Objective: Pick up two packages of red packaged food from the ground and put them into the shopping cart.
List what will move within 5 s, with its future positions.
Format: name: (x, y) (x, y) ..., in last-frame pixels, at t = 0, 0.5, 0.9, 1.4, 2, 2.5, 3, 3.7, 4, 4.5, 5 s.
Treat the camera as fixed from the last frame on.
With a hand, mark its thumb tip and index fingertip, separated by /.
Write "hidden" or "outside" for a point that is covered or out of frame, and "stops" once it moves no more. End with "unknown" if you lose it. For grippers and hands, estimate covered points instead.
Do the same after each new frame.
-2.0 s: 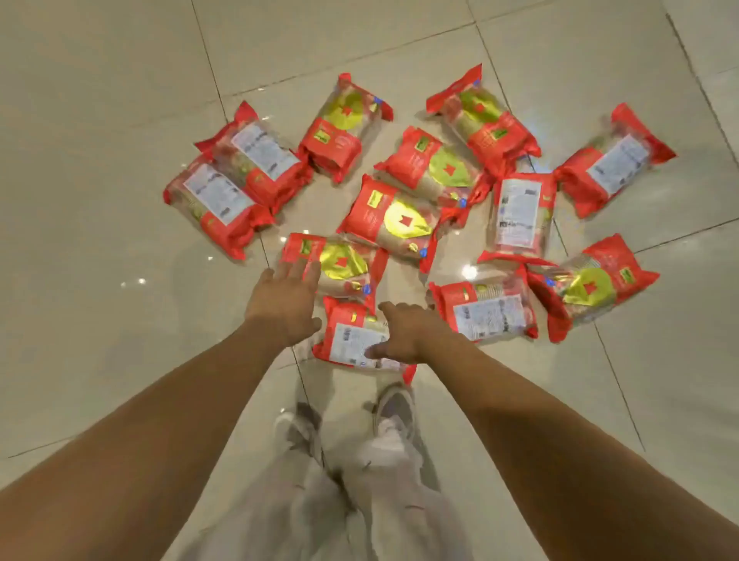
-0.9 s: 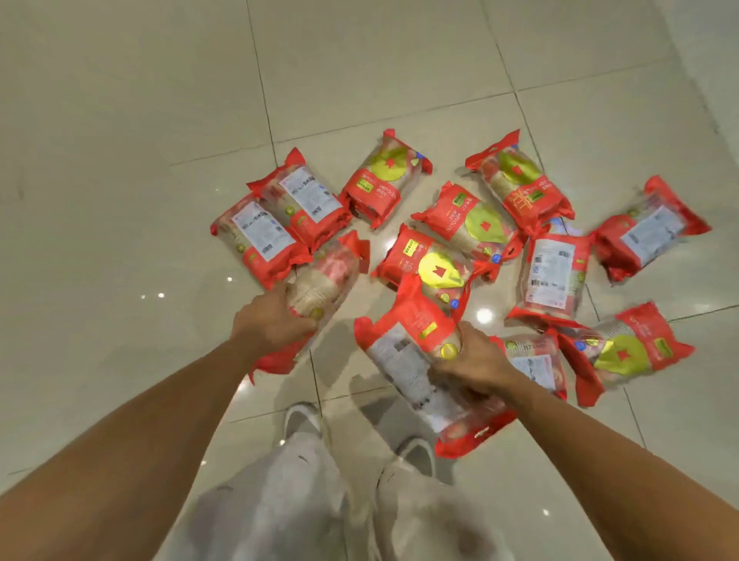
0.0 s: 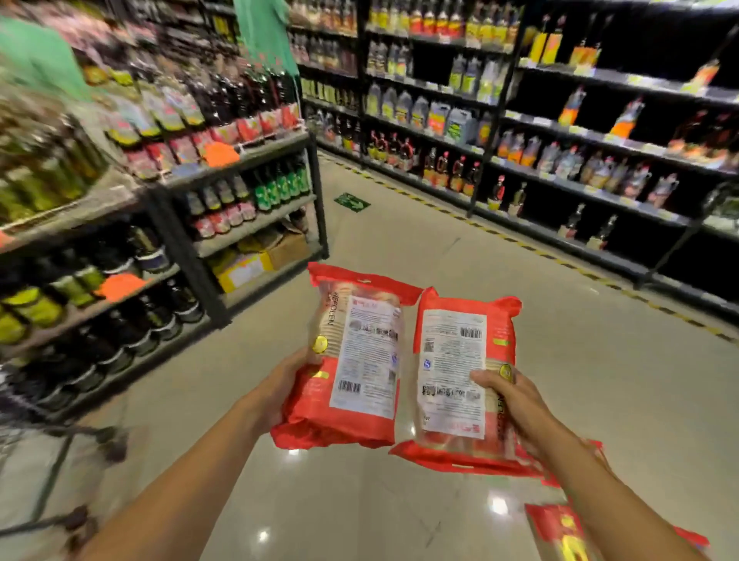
red food package with gold emblem: (350, 359) outside outside outside outside outside outside outside stops
red food package with gold emblem: (464, 379) (103, 386) outside outside outside outside outside outside stops
left hand: (330, 361)/(337, 360) outside outside outside outside outside outside outside outside (108, 481)/(168, 421) (381, 416)/(401, 377)
right hand: (466, 378)/(470, 365) (100, 379)/(115, 365) outside outside outside outside outside outside outside outside (403, 511)/(462, 521)

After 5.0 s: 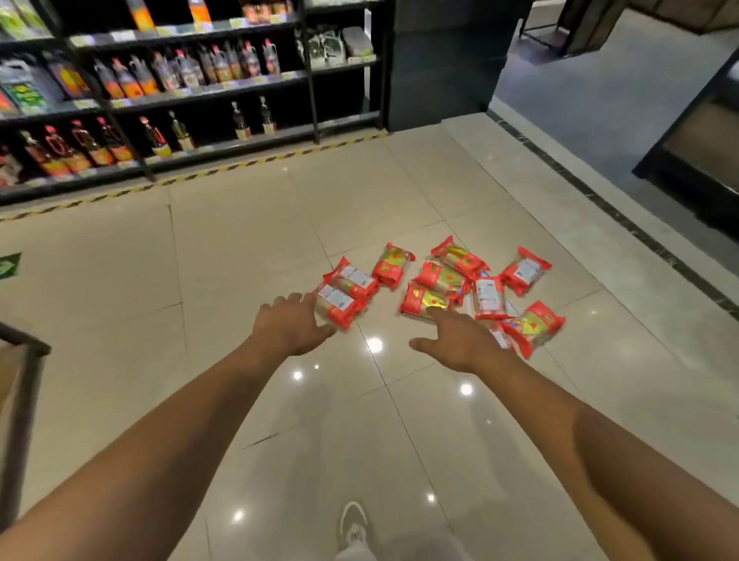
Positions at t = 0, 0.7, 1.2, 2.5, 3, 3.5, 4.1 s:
red food package with gold emblem: (336, 304) (336, 304) (336, 304) (300, 210) (207, 153) (19, 376) outside
red food package with gold emblem: (353, 281) (353, 281) (353, 281) (341, 197) (260, 129) (96, 266) outside
left hand: (336, 324)/(312, 295) (345, 208)/(325, 202) (329, 242)/(313, 244) (300, 206)/(295, 208) (204, 152)/(194, 151) (4, 379)/outside unknown
right hand: (410, 340)/(428, 309) (391, 202)/(398, 199) (354, 231)/(358, 231) (340, 192)/(349, 197) (266, 125)/(263, 129) (107, 257)/(95, 258) outside

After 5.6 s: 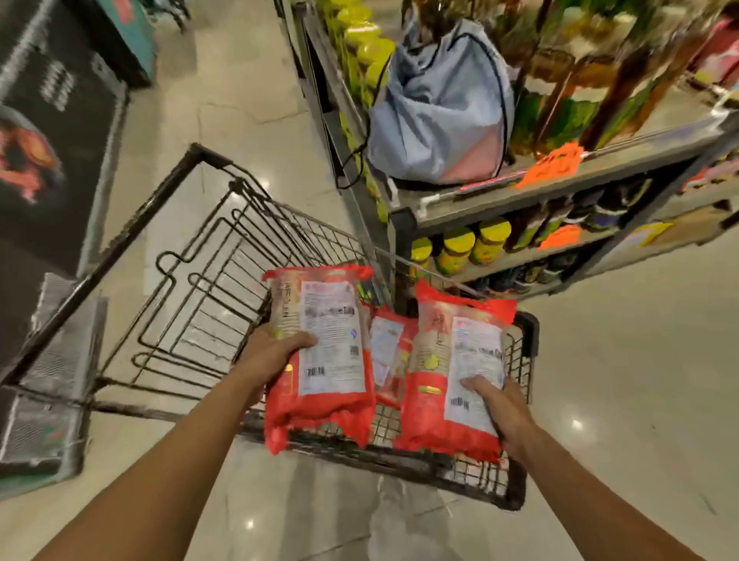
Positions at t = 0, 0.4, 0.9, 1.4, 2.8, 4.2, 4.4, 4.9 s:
red food package with gold emblem: (321, 350) (331, 330) (337, 333) stops
left hand: (316, 344)/(310, 330) (333, 329)/(329, 321) (340, 326)/(321, 319) (348, 303)/(343, 285) unknown
right hand: (457, 385)/(464, 374) (441, 385)/(457, 385) (444, 384)/(450, 380) (416, 343)/(436, 338) unknown

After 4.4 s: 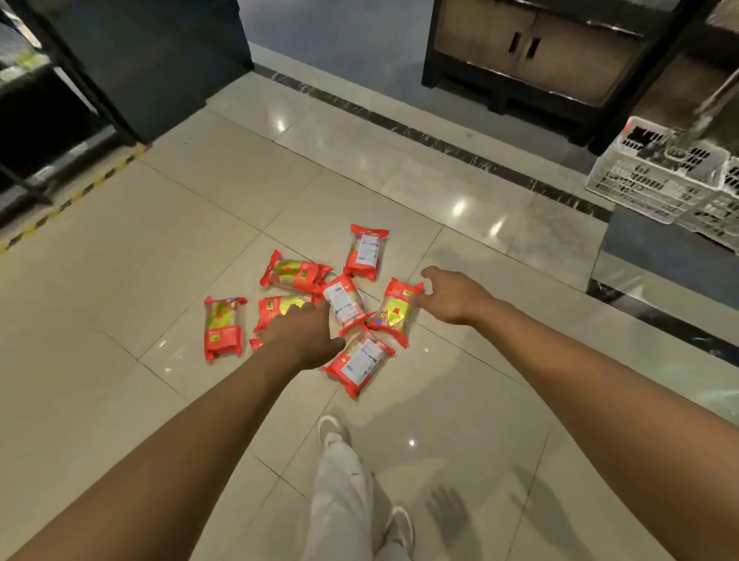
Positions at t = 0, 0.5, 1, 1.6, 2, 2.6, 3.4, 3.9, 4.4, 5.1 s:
red food package with gold emblem: (359, 362) (359, 362) (365, 361) (327, 320) (260, 238) (16, 521) hidden hidden hidden hidden
red food package with gold emblem: (396, 310) (396, 310) (398, 308) (399, 273) (351, 194) (209, 296) hidden hidden hidden hidden
left hand: (345, 338)/(325, 303) (351, 298)/(342, 287) (369, 353)/(358, 348) (335, 309)/(324, 305) (257, 219)/(251, 218) outside unknown
right hand: (406, 295)/(422, 272) (388, 280)/(399, 277) (390, 313)/(406, 311) (394, 274)/(412, 272) (347, 196)/(367, 184) (227, 312)/(227, 259) unknown

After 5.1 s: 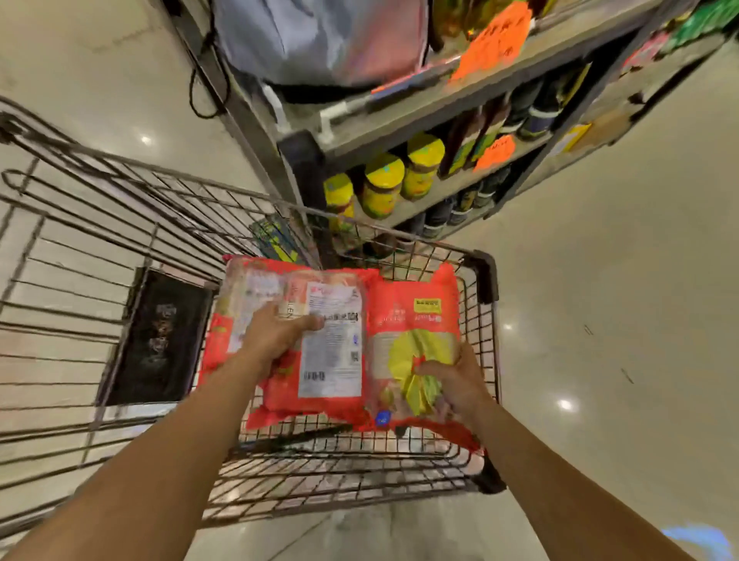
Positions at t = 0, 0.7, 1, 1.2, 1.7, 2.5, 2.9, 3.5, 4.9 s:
red food package with gold emblem: (320, 347) (329, 331) (329, 338) stops
red food package with gold emblem: (416, 353) (412, 338) (409, 348) stops
left hand: (328, 321)/(305, 316) (333, 303)/(309, 289) (384, 287)/(357, 258) (475, 302)/(442, 255) outside unknown
right hand: (413, 374)/(437, 351) (419, 339)/(446, 316) (450, 297)/(466, 271) (552, 310)/(563, 279) outside unknown

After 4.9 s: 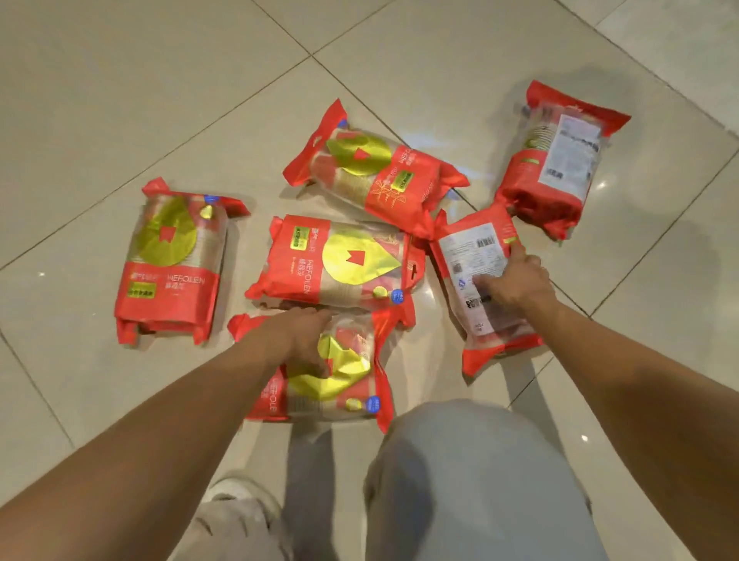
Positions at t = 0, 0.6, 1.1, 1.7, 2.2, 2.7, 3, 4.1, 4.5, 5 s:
red food package with gold emblem: (323, 368) (281, 379) hidden hidden hidden hidden hidden hidden hidden hidden
red food package with gold emblem: (487, 283) (526, 326) hidden hidden hidden hidden hidden hidden hidden hidden
left hand: (329, 379)/(327, 324) (308, 373)/(277, 318) unknown
right hand: (471, 281)/(512, 249) (529, 325)/(547, 316) unknown

